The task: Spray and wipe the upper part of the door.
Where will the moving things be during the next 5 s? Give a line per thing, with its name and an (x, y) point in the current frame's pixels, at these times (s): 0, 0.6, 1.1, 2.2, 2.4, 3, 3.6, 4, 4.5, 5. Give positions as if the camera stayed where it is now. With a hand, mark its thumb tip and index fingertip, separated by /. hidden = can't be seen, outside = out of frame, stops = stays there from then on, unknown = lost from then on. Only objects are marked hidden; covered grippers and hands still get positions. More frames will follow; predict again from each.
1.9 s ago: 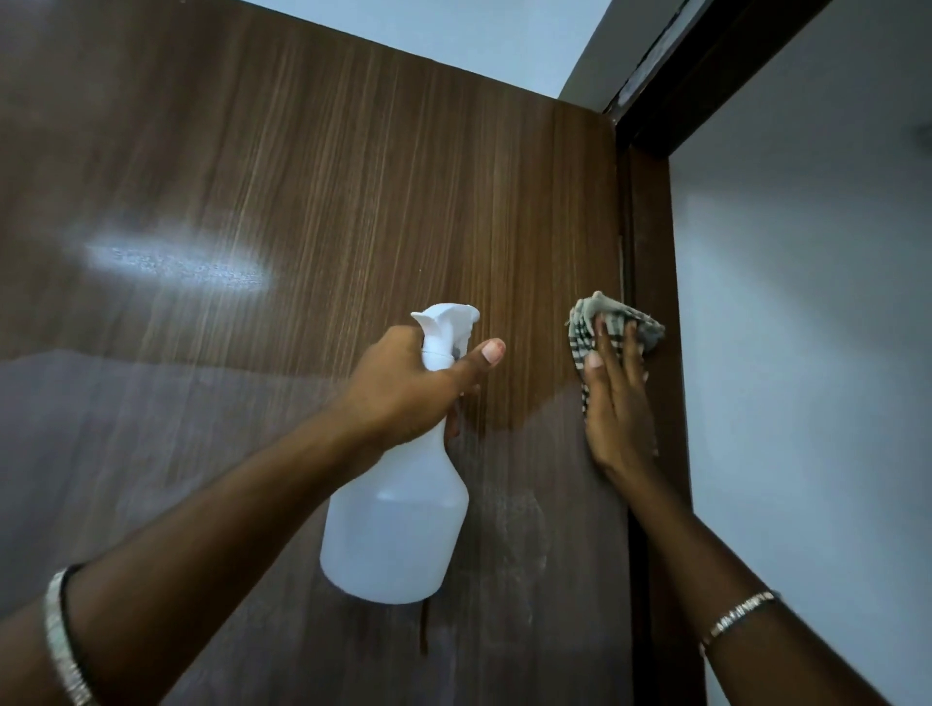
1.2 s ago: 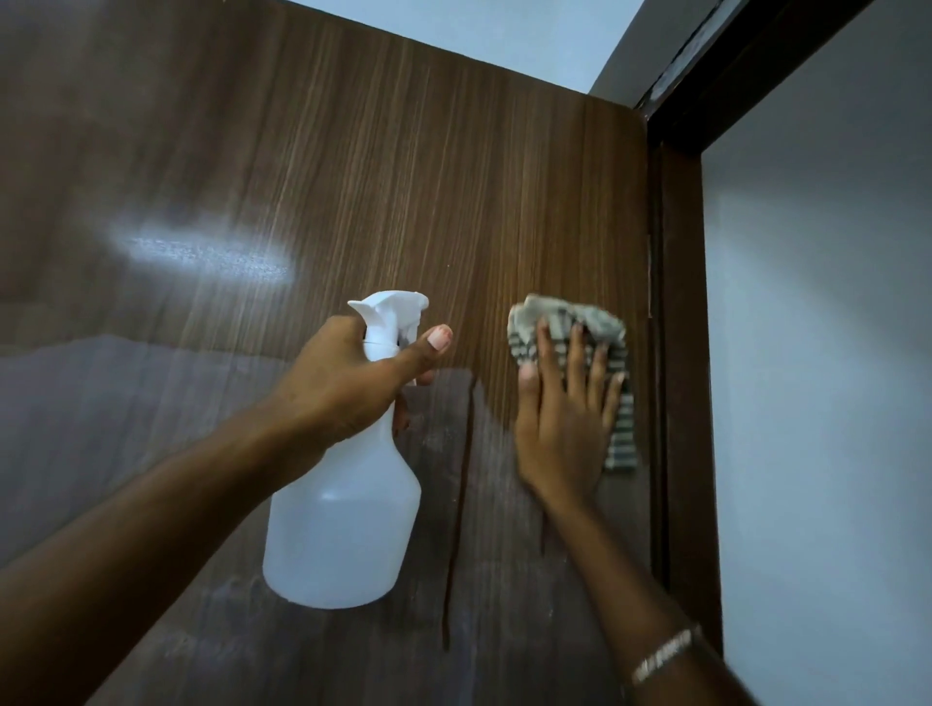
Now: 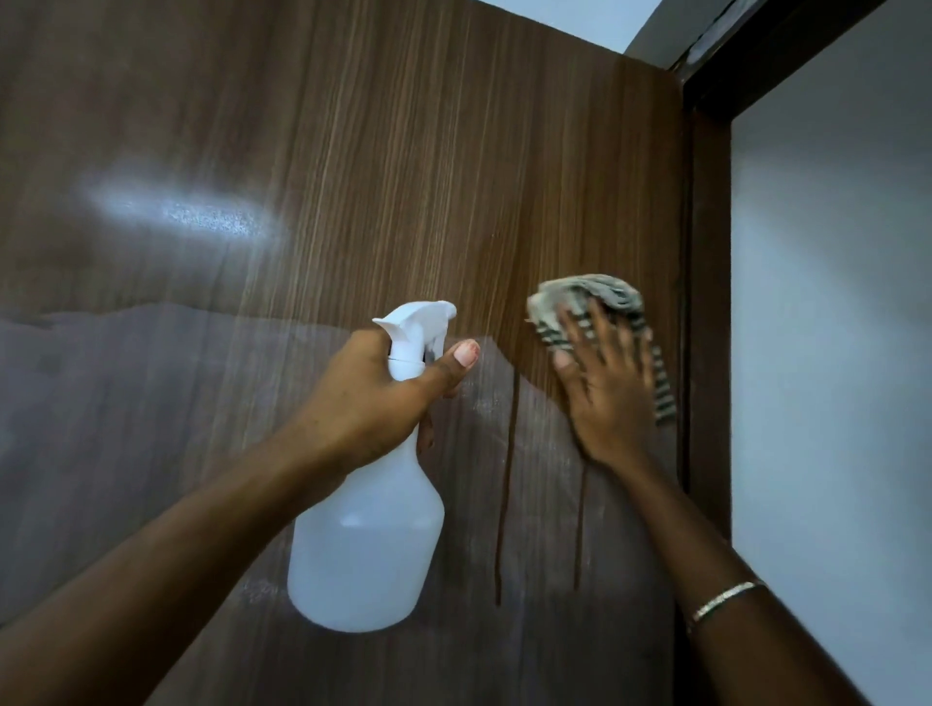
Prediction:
white plastic spray bottle: (379, 488) (436, 556) (453, 577) (399, 616) (389, 630) (315, 631) (126, 648) (13, 606) outside outside
striped cleaning cloth: (600, 335) (654, 450) (654, 337) (559, 275) (509, 424) (486, 461) (407, 450) (364, 267) (323, 243) (230, 281)
left hand: (465, 345)/(439, 312) (518, 419)/(490, 389) (522, 425)/(487, 413) (468, 459)/(438, 478) (455, 465)/(420, 406) (393, 458)/(364, 399) (213, 469)/(236, 444) (98, 428)/(161, 413) (1, 449)/(66, 398) outside
right hand: (564, 351)/(565, 305) (630, 463)/(638, 417) (616, 341)/(627, 304) (521, 287)/(527, 240) (467, 456)/(467, 398) (438, 495)/(437, 434) (357, 467)/(378, 409) (316, 281)/(337, 230) (276, 255)/(296, 204) (166, 300)/(180, 243)

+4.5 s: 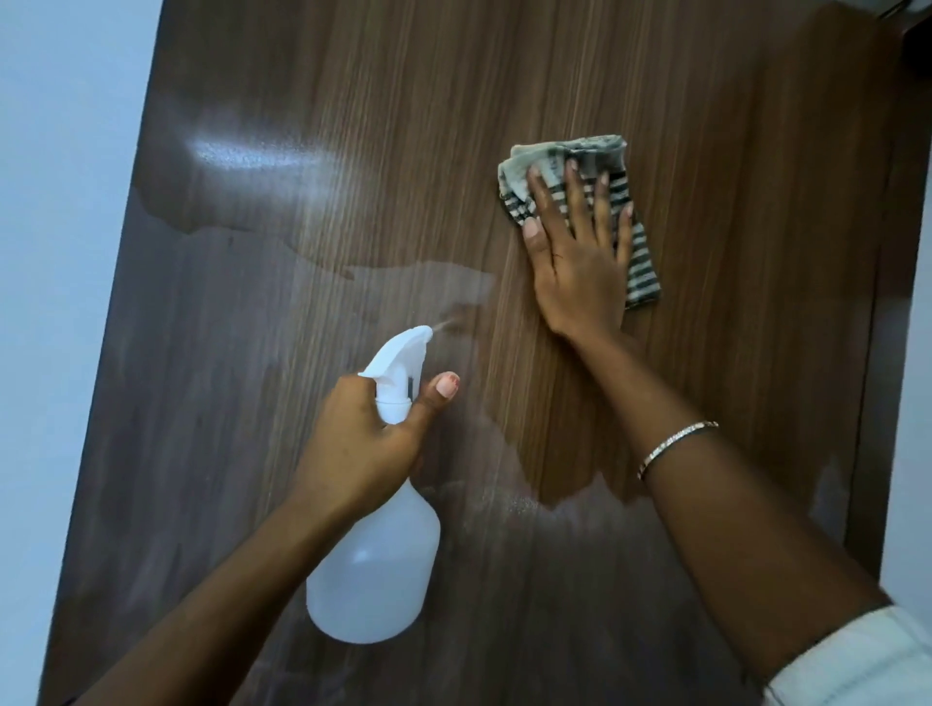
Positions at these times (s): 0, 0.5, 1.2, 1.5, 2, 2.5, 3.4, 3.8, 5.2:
white plastic spray bottle: (383, 508) (315, 517) (266, 594) (204, 594) (50, 562) outside outside outside outside
striped cleaning cloth: (577, 213) (501, 247) (492, 203) (448, 371) (349, 391) (297, 269) (210, 295) (170, 237) (149, 432)
left hand: (442, 384)/(424, 345) (382, 371)/(358, 342) (339, 426)/(313, 431) (300, 422)/(278, 407) (155, 394)/(176, 368) (4, 369)/(63, 308) outside outside outside
right hand: (538, 223)/(547, 175) (454, 263)/(458, 212) (448, 218)/(453, 167) (399, 397)/(399, 341) (294, 411)/(303, 349) (254, 293)/(267, 233) (148, 308)/(166, 247) (110, 268)/(138, 203) (78, 452)/(113, 382)

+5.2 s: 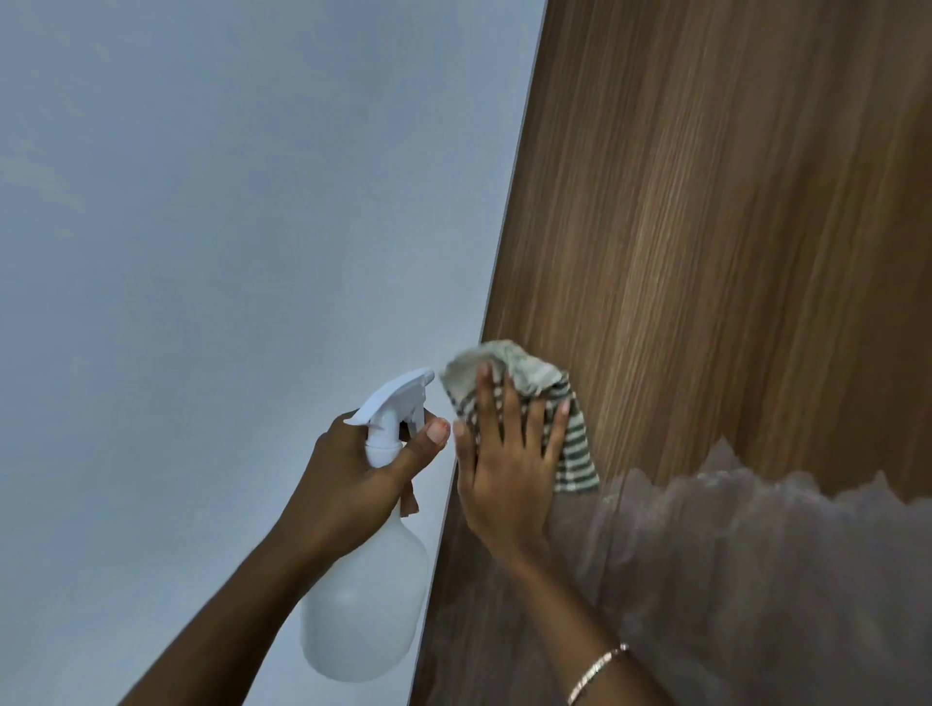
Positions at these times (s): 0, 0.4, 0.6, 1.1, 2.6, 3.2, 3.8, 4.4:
white plastic spray bottle: (373, 542) (406, 535) (427, 545) (457, 571) (648, 655) (749, 635) (847, 660) (810, 634)
striped cleaning cloth: (520, 409) (570, 272) (679, 391) (512, 393) (544, 382) (842, 439) outside (730, 409)
left hand: (439, 416)/(436, 425) (468, 416)/(462, 418) (488, 432)/(478, 438) (500, 450)/(474, 455) (667, 516)/(626, 523) (789, 524)/(705, 491) (860, 539)/(825, 524) (829, 515)/(778, 474)
right hand: (464, 420)/(495, 369) (520, 286)/(553, 236) (637, 397)/(664, 354) (456, 415)/(479, 362) (515, 409)/(540, 354) (782, 427)/(820, 393) outside (694, 430)/(706, 381)

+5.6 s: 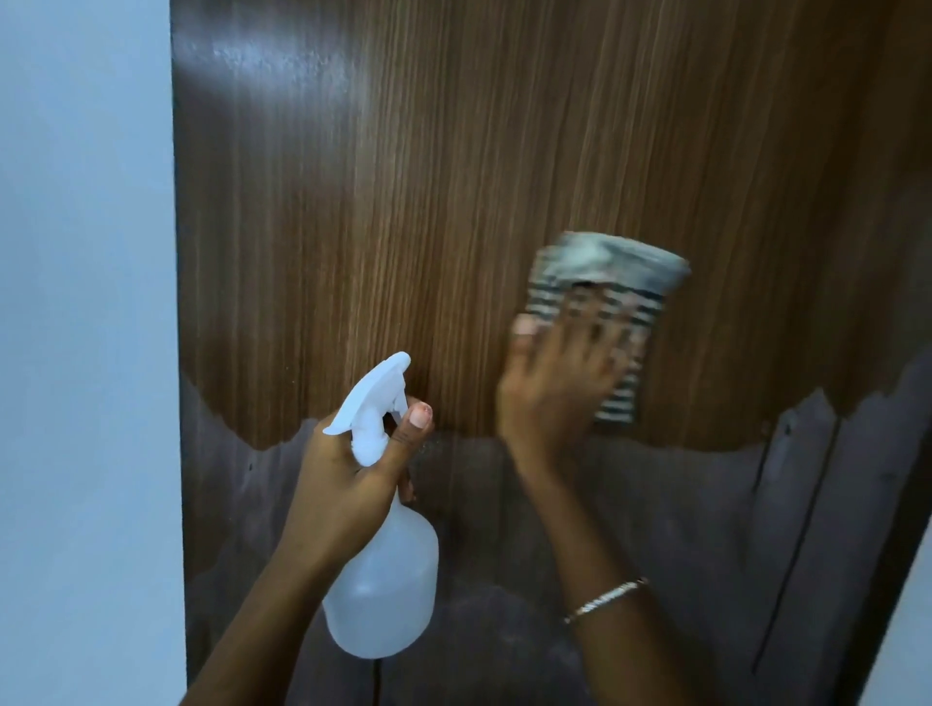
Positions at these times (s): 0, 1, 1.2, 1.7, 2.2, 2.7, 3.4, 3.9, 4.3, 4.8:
white plastic spray bottle: (379, 521) (645, 533) (706, 547) (725, 557) (761, 579) (797, 568) (859, 575) (857, 588) (861, 636) (867, 696)
striped cleaning cloth: (600, 310) (794, 344) outside (624, 348) (850, 350) (902, 340) outside (874, 447) (930, 329) (885, 533)
left hand: (420, 420)/(411, 379) (686, 434)/(652, 448) (746, 448)/(712, 476) (748, 438)/(715, 489) (797, 468)/(744, 466) (831, 462)/(788, 463) (885, 481)/(861, 478) (887, 497)/(851, 476) (885, 541)/(845, 551) (892, 591)/(840, 611)
right hand: (535, 318)/(581, 289) (757, 365)/(783, 321) (910, 373)/outside (586, 392)/(596, 335) (787, 347)/(818, 318) (859, 356)/(884, 316) (892, 333)/outside (836, 466)/(857, 421) (879, 351)/(919, 307) (842, 537)/(896, 503)

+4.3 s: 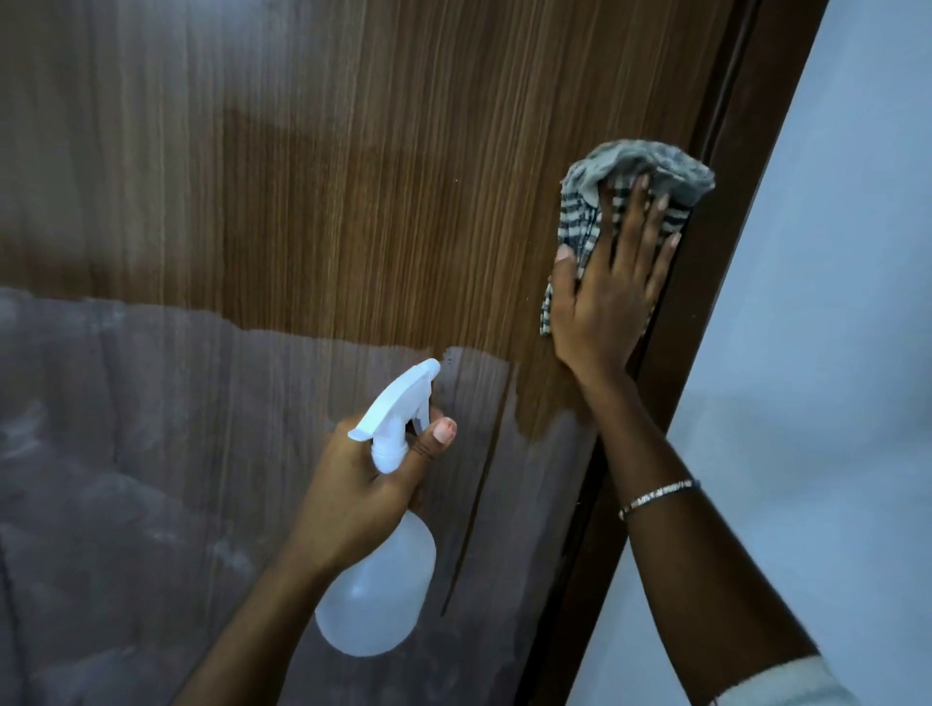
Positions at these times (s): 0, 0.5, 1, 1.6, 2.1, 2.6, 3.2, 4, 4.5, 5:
white plastic spray bottle: (382, 524) (365, 584) (325, 541) (295, 535) (297, 557) (268, 566) (122, 582) outside outside outside
striped cleaning cloth: (623, 221) (566, 447) (440, 377) (435, 334) (528, 446) (567, 383) (278, 336) (288, 336) (93, 324) (73, 302)
left hand: (441, 427)/(428, 444) (433, 480)/(408, 505) (379, 436)/(374, 467) (339, 430)/(342, 457) (346, 448)/(343, 460) (314, 461)/(314, 480) (184, 459)/(203, 485) outside outside outside
right hand: (571, 245)/(619, 197) (530, 452)/(581, 417) (401, 409)/(414, 358) (389, 362)/(403, 311) (486, 455)/(511, 418) (525, 391)/(552, 353) (223, 367)/(230, 315) (256, 357)/(294, 313) (39, 349)/(75, 291) (8, 321)/(65, 282)

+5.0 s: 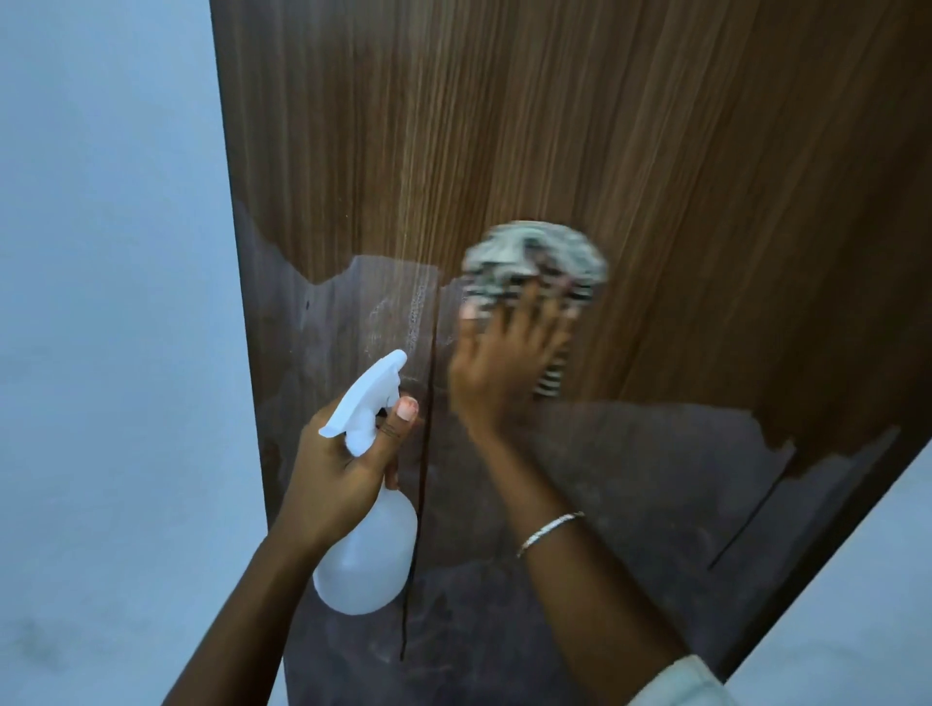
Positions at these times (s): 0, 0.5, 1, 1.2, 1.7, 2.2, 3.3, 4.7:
white plastic spray bottle: (366, 495) (284, 505) (234, 494) (216, 498) (183, 509) (143, 525) (236, 537) (458, 557)
striped cleaning cloth: (532, 288) (494, 304) (557, 320) (412, 298) (279, 131) (267, 199) (523, 374) (707, 389)
left hand: (403, 404)/(401, 403) (312, 410)/(310, 408) (255, 383)/(256, 387) (239, 387)/(239, 388) (202, 402)/(215, 397) (168, 411)/(187, 405) (265, 440)/(263, 447) (491, 474)/(482, 476)
right hand: (480, 305)/(517, 270) (443, 309)/(478, 269) (508, 329)/(559, 302) (354, 314)/(392, 271) (229, 172)/(240, 100) (215, 232)/(235, 170) (473, 376)/(519, 351) (662, 400)/(699, 372)

